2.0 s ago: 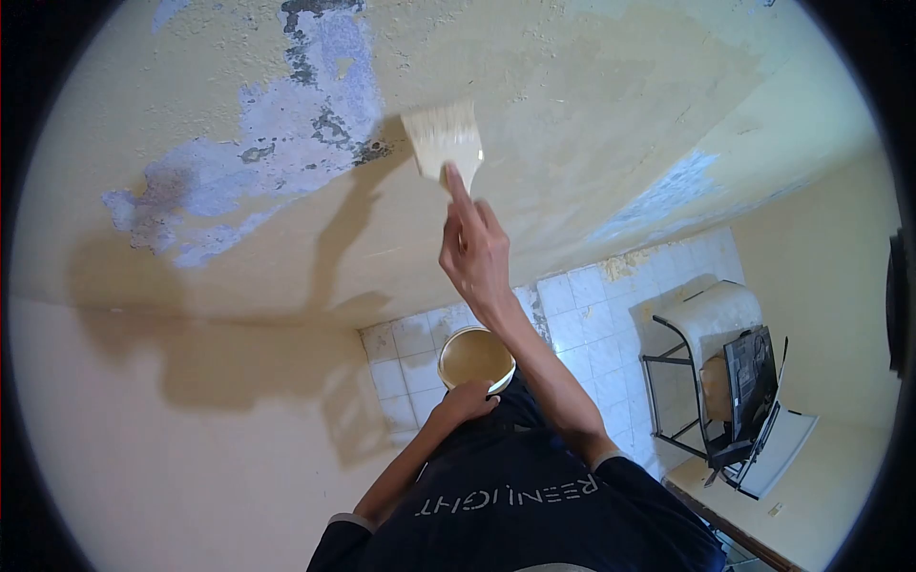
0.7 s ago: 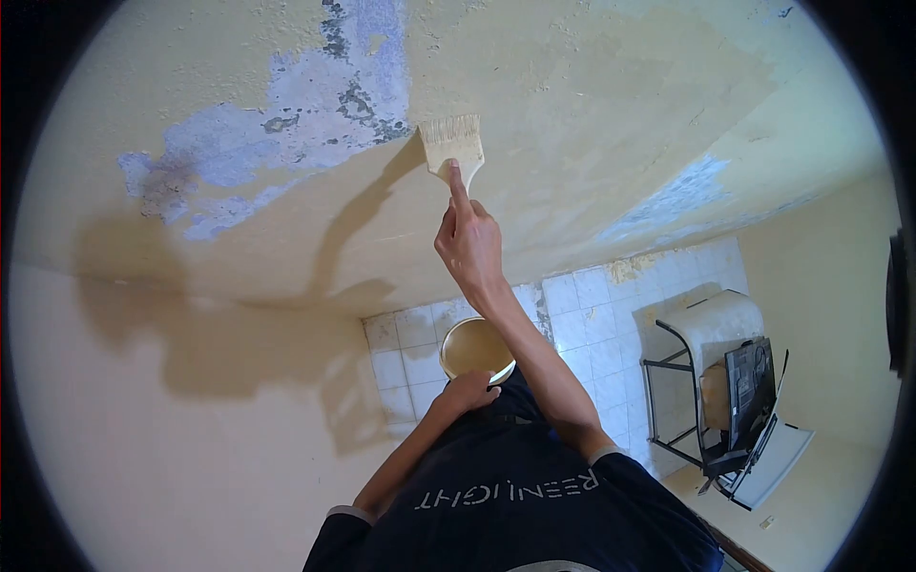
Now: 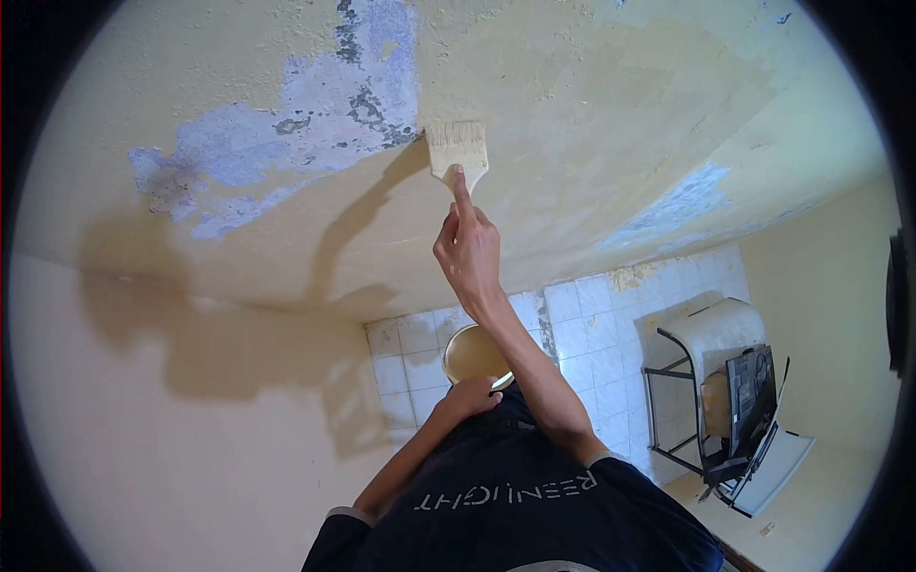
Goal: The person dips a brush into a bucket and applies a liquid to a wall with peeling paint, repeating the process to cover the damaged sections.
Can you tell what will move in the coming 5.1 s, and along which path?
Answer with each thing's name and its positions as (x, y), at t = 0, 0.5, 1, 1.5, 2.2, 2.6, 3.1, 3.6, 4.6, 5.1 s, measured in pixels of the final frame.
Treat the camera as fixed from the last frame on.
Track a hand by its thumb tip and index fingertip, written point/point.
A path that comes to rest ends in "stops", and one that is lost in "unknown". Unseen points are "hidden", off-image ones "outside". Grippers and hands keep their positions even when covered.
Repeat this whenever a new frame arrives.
wide cream paintbrush: (458, 163) (453, 164) (452, 164) (462, 166) (516, 163) (468, 151) (464, 153) (491, 254) (542, 196) (573, 163)
small round paint bucket: (477, 357) (476, 360) (474, 362) (473, 358) (473, 363) (475, 362) (477, 361) (476, 356) (493, 352) (499, 354)
left hand: (500, 398)/(491, 388) (499, 401)/(491, 391) (499, 401)/(493, 387) (498, 397)/(493, 384) (491, 402)/(485, 391) (493, 400)/(488, 388) (495, 401)/(488, 390) (492, 392)/(486, 381) (511, 383)/(507, 371) (525, 381)/(516, 372)
right hand: (454, 220)/(465, 165) (452, 219)/(461, 167) (448, 221)/(460, 169) (452, 219)/(472, 170) (500, 209)/(521, 164) (461, 215)/(477, 157) (469, 214)/(473, 164) (493, 274)/(487, 254) (548, 229)/(550, 194) (574, 201)/(583, 168)

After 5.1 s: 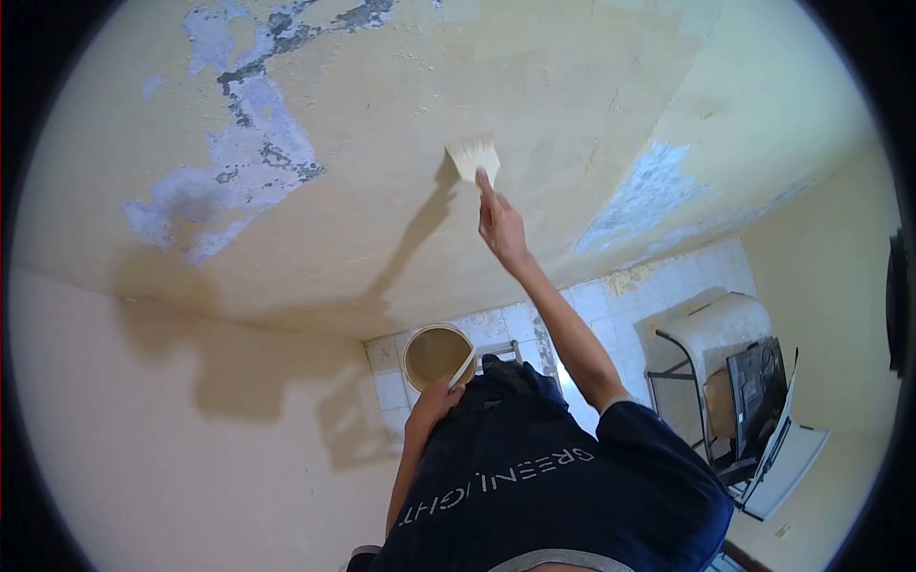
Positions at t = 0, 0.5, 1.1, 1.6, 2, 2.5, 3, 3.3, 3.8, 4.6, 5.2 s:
wide cream paintbrush: (477, 166) (436, 158) (449, 213) (405, 206) (290, 79) (422, 270) (456, 276) (411, 345) (423, 365) (432, 375) (429, 378)
small round paint bucket: (438, 359) (426, 367) (413, 367) (418, 371) (407, 370) (397, 366) (388, 372) (401, 373) (402, 371) (402, 374) (400, 379)
left hand: (463, 385)/(458, 377) (453, 388)/(445, 379) (443, 388)/(435, 377) (444, 392)/(436, 379) (437, 389)/(427, 384) (421, 381)/(417, 375) (418, 394)/(417, 384) (438, 403)/(431, 391) (450, 400)/(439, 387) (451, 404)/(442, 396) (449, 409)/(440, 396)
right hand: (487, 203)/(484, 169) (447, 185)/(445, 157) (460, 247)/(453, 216) (414, 218)/(411, 204) (293, 91)/(289, 55) (426, 280)/(422, 257) (468, 296)/(474, 305) (432, 352)/(438, 344) (436, 368)/(434, 363) (434, 372)/(436, 369) (434, 378)/(436, 372)

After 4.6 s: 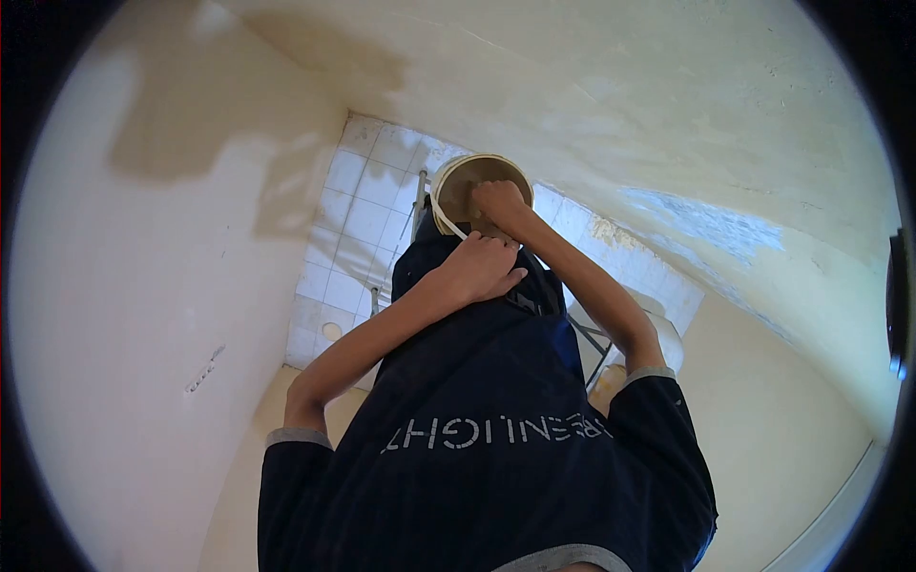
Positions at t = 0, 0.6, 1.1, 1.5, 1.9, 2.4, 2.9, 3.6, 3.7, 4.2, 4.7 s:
wide cream paintbrush: (477, 210) (471, 211) (474, 200) (495, 192) (485, 193) (481, 193) (492, 192) (512, 197) (512, 194) (514, 197) (519, 205)
small round paint bucket: (479, 199) (472, 202) (471, 199) (477, 196) (485, 197) (483, 194) (484, 192) (487, 199) (485, 198) (491, 199) (506, 202)
right hand: (483, 208)/(485, 207) (479, 215)/(483, 209) (496, 215)/(496, 209) (514, 208)/(520, 199) (494, 205)/(498, 200) (486, 204)/(492, 200) (509, 208)/(515, 200) (532, 216)/(527, 223) (533, 213)/(525, 224) (533, 206)/(542, 214) (538, 218)/(539, 223)

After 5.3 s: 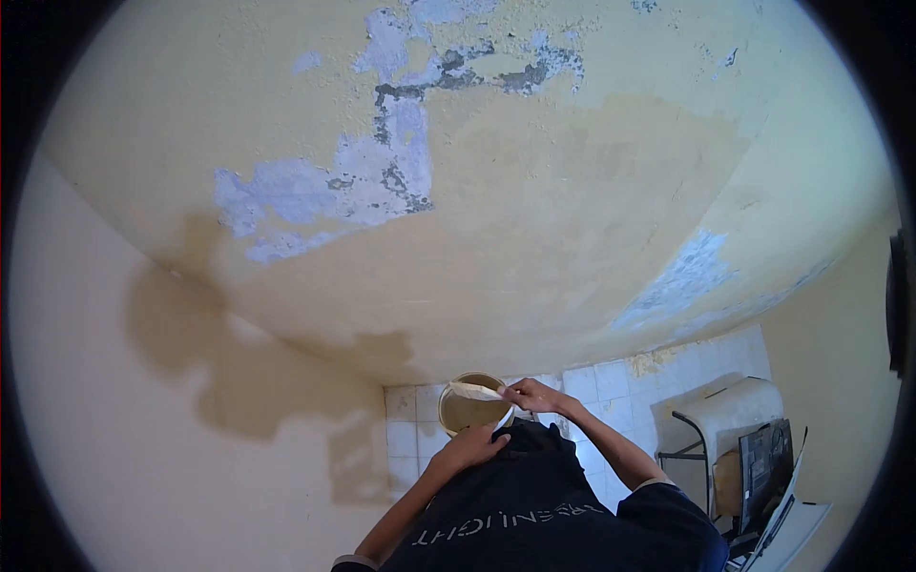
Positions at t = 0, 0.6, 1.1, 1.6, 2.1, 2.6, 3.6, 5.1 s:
wide cream paintbrush: (481, 393) (429, 165) (407, 148) (414, 165) (427, 145) (440, 137) (455, 161) (437, 241)
small round paint bucket: (475, 408) (463, 412) (450, 414) (450, 412) stops
left hand: (509, 438)/(500, 425) (494, 444)/(479, 442) (480, 446)/(469, 440) (476, 447)/(464, 442) (475, 443)/(464, 438) (477, 441)/(465, 435) (477, 436)/(468, 425) (471, 441)/(462, 434)
right hand: (500, 390)/(514, 406) (425, 204)/(418, 211) (408, 178)/(398, 193) (420, 189)/(406, 201) (436, 173)/(420, 184) (451, 166)/(436, 185) (461, 192)/(451, 200) (442, 261)/(435, 278)

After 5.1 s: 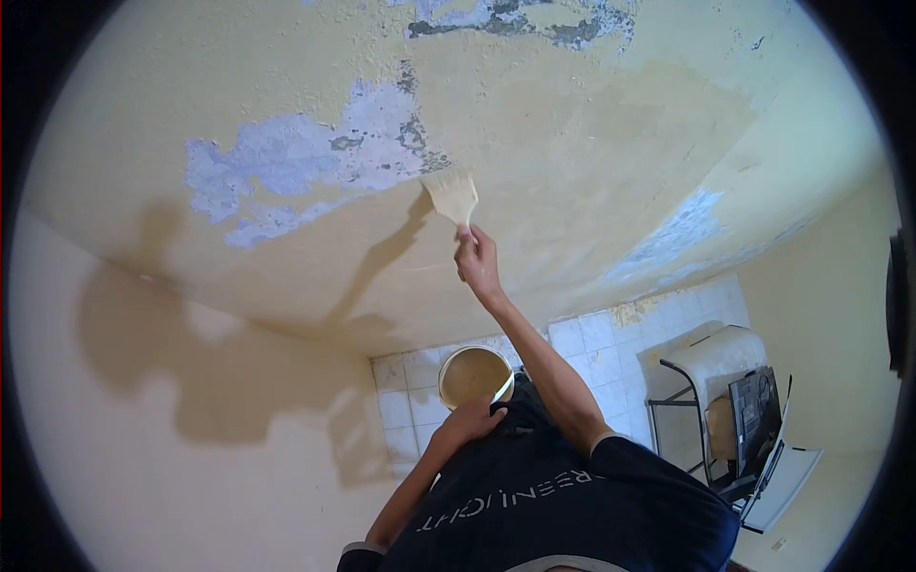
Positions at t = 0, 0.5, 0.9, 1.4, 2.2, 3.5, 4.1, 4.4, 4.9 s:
wide cream paintbrush: (457, 203) (450, 125) (456, 220) (447, 169) (448, 216) (497, 383) stops
small round paint bucket: (475, 380) (476, 381) (471, 382) (474, 380) (495, 381) (490, 399) stops
left hand: (506, 413)/(492, 406) (505, 412)/(494, 396) (499, 411)/(490, 400) (504, 406)/(493, 396) (526, 406)/(515, 395) (554, 419)/(532, 402) stops
right hand: (465, 225)/(456, 244) (457, 161)/(443, 185) (463, 236)/(462, 262) (454, 191)/(449, 215) (469, 242)/(465, 270) (510, 384)/(512, 381) stops

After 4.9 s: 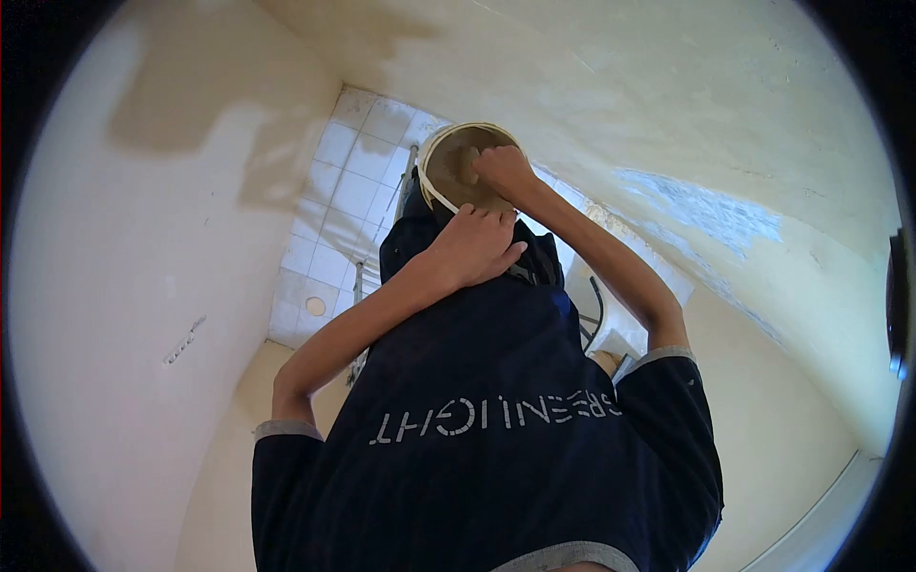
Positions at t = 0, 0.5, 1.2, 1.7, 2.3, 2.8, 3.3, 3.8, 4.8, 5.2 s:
wide cream paintbrush: (471, 163) (503, 170) (518, 184) (518, 178) (629, 38) outside outside outside outside outside
small round paint bucket: (471, 170) (475, 173) (502, 174) (497, 170) (469, 159) (462, 150) (454, 143) stops
left hand: (521, 247)/(508, 218) (520, 247)/(500, 222) (527, 249)/(515, 210) (517, 242)/(501, 215) (494, 225)/(476, 199) (487, 211)/(466, 190) (478, 206)/(462, 185) stops
right hand: (484, 173)/(486, 170) (533, 185)/(531, 170) (549, 198)/(540, 203) (545, 190)/(546, 200) (641, 76)/(593, 96) outside outside outside outside outside

